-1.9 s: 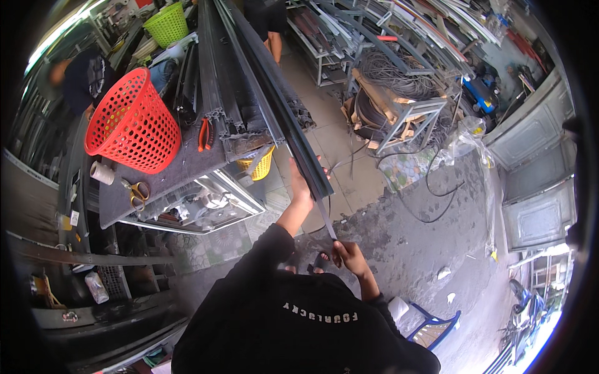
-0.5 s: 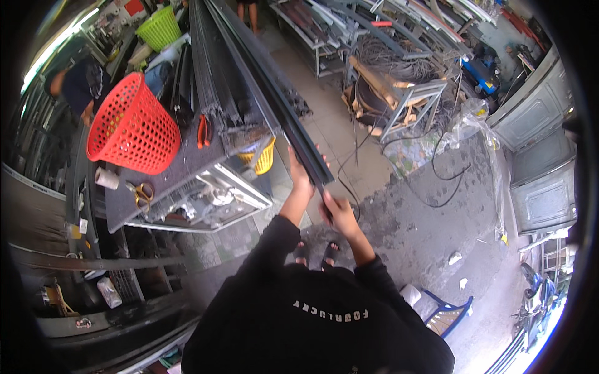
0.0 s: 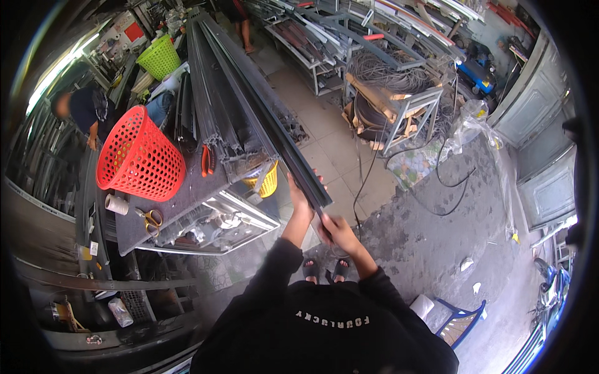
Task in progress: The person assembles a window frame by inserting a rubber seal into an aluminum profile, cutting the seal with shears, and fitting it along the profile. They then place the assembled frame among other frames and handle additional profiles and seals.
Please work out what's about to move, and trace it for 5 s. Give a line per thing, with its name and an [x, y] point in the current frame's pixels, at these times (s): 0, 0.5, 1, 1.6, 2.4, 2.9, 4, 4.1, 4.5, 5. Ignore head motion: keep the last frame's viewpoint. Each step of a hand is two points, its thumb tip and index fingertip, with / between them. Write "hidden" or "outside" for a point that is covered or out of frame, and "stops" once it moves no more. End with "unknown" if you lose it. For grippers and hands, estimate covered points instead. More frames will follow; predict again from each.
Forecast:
long dark grey aluminum profile: [273, 129] [272, 129] [274, 134] [277, 133] [272, 131] [275, 134] [276, 134] [275, 136] [297, 173] [297, 173]
black rubber seal strip: [326, 223] [336, 236] [330, 227] [324, 221] [341, 239] [328, 227] [333, 228] [331, 227] [343, 228] [343, 228]
left hand: [287, 172]/[314, 169] [286, 172]/[314, 171] [289, 175]/[314, 172] [288, 174]/[313, 173] [291, 175]/[316, 173] [289, 179]/[317, 175] [292, 180]/[319, 179] [293, 181]/[320, 181] [286, 183]/[290, 186] [159, 214]/[144, 236]
right hand: [323, 218]/[323, 235] [343, 246]/[348, 262] [328, 220]/[328, 240] [320, 212]/[319, 230] [349, 247]/[347, 259] [326, 218]/[320, 229] [334, 230]/[334, 243] [325, 215]/[324, 231] [362, 227]/[362, 226] [384, 213]/[382, 212]

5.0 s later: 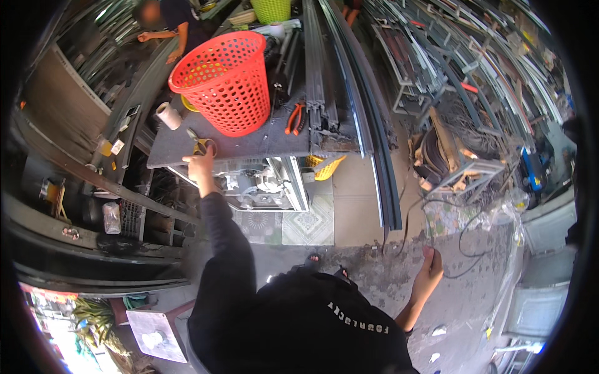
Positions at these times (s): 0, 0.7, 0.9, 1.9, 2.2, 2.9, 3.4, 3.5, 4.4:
long dark grey aluminum profile: [373, 126] [373, 126] [373, 126] [373, 126] [373, 126] [373, 126] [378, 168] [377, 167] [376, 149]
black rubber seal strip: [401, 251] [401, 251] [401, 251] [402, 273] [400, 269] [359, 241] [401, 239] [399, 234] hidden
gold-handled shears: [200, 145] [389, 245] [436, 254] [404, 253] [411, 254] [406, 295] [388, 301] [392, 299] [338, 208]
left hand: [210, 146]/[182, 160] [368, 274]/[366, 268] [397, 279]/[396, 268] [387, 275]/[387, 280] [387, 273]/[389, 273] [347, 218]/[357, 223] [375, 224]/[388, 239] [377, 227]/[389, 240] [310, 209]/[324, 213]
right hand: [431, 250]/[428, 247] [376, 265]/[375, 247] [413, 260]/[414, 256] [403, 265]/[408, 259] [408, 266]/[419, 260] [395, 305]/[410, 311] [379, 300]/[384, 321] [381, 299]/[388, 321] [332, 223]/[366, 217]

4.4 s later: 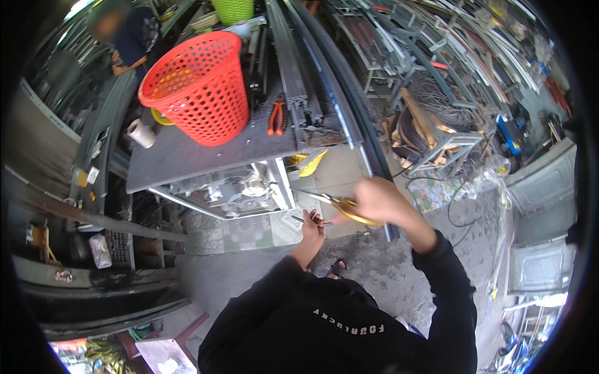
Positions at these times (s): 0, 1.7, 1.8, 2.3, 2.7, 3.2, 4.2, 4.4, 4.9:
black rubber seal strip: hidden [291, 272] [289, 275] [387, 208] [413, 208] [400, 179] [382, 109] [369, 132] [378, 151]
gold-handled shears: [339, 204] [226, 152] [226, 152] [226, 152] [226, 152] hidden hidden hidden hidden
left hand: [302, 208]/[316, 209] [291, 231]/[294, 242] [294, 230]/[297, 238] [376, 220]/[372, 223] [383, 229]/[383, 227] [353, 207]/[350, 202] [356, 189]/[352, 187] [344, 164]/[347, 165] [362, 170]/[359, 172]
right hand: [335, 220]/[366, 208] [359, 210]/[357, 210] [349, 218]/[349, 216] [350, 242]/[350, 243] [391, 233]/[386, 235] [423, 173]/[419, 177] [377, 112]/[373, 113] [366, 147]/[363, 151] [402, 160]/[397, 165]

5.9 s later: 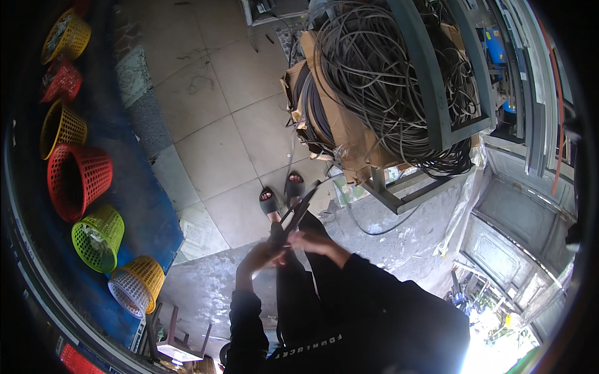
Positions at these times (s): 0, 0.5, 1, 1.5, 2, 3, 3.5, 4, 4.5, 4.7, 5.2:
black rubber seal strip: [292, 220] [271, 216] [238, 202] [231, 257] [223, 268] [249, 259] [228, 285] [242, 292] [240, 317] [248, 323] [270, 348]
left hand: [280, 249]/[282, 249] [269, 242]/[273, 247] [243, 257]/[251, 262] [201, 314]/[222, 298] [207, 319]/[220, 314] [245, 290]/[242, 281] [237, 326]/[237, 330] [251, 331]/[247, 330] [257, 332]/[256, 330] [253, 330]/[251, 331] [240, 354]/[250, 348]
right hand: [293, 238]/[289, 237] [332, 142]/[326, 145] [187, 236]/[186, 238] [270, 352]/[271, 349] [333, 133]/[328, 132] [252, 322]/[247, 319] [309, 128]/[304, 135] [196, 334]/[204, 333] outside/[251, 373] [275, 266]/[271, 272] [298, 295]/[292, 285]

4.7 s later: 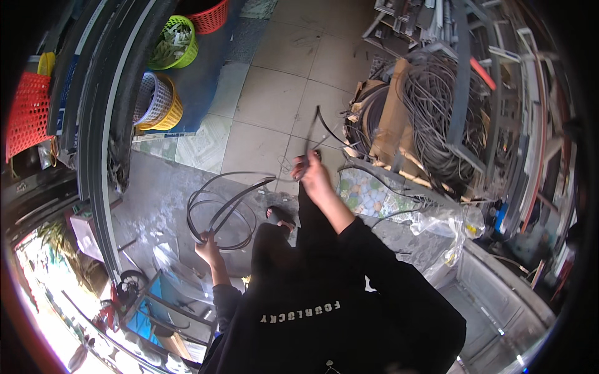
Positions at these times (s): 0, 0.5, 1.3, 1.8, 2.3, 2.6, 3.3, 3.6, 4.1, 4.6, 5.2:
long dark grey aluminum profile: [99, 150] [99, 150] [99, 150] [99, 150] [99, 150] [99, 150] [99, 150] [99, 150] [117, 130] [119, 134] [130, 133]
aluminum profile with blue label: hidden hidden hidden hidden [86, 147] [86, 147] [82, 116] [69, 168] [72, 157] [81, 158] [84, 165]
black rubber seal strip: [225, 206] [205, 277] [240, 313] [134, 163] [138, 201] [99, 206] [66, 229] stops
left hand: [210, 229]/[206, 230] [182, 238]/[196, 240] [193, 277]/[195, 263] [112, 297]/[111, 290] [91, 249]/[95, 242] [84, 222]/[89, 217] [106, 163]/[111, 148] [105, 232]/[110, 218] [106, 244]/[120, 213] [118, 262]/[132, 242] [110, 223]/[131, 231]
right hand: [307, 155]/[296, 161] [288, 211]/[284, 204] [251, 205]/[246, 214] [144, 118]/[172, 95] [145, 117]/[181, 85] [137, 129]/[178, 100] [154, 271]/[160, 259] [151, 282]/[159, 264] [122, 245]/[132, 233] [123, 229]/[131, 218] [109, 237]/[118, 233]

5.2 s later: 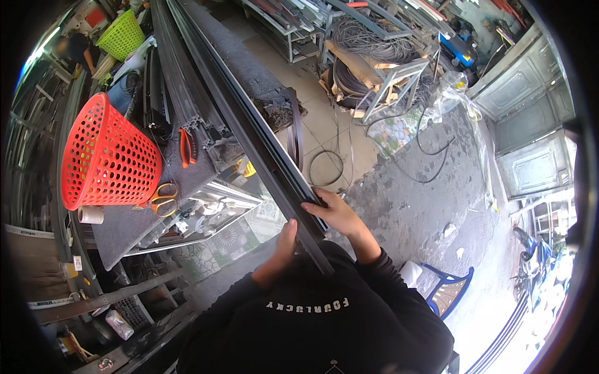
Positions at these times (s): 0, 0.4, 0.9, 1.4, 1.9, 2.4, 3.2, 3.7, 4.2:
long dark grey aluminum profile: [257, 131] [251, 131] [255, 129] [254, 129] [250, 119] [240, 107] [242, 106] [256, 109] [247, 97]
aluminum profile with blue label: [245, 138] [242, 136] [242, 135] [241, 134] [243, 122] [233, 111] [235, 111] [244, 115] [231, 101]
left hand: [287, 217]/[310, 218] [265, 184]/[298, 169] [276, 180]/[295, 160] [294, 165]/[272, 158] [296, 169]/[250, 153] [297, 168]/[263, 141] [294, 160]/[259, 143] [277, 153]/[298, 143] [286, 119]/[245, 104]
right hand: [304, 205]/[307, 202] [307, 209]/[307, 200] [310, 222]/[318, 205] [308, 227]/[312, 202] [310, 218]/[313, 196] [311, 232]/[313, 183] [310, 187]/[314, 165] [315, 187]/[320, 169] [314, 207]/[310, 172]

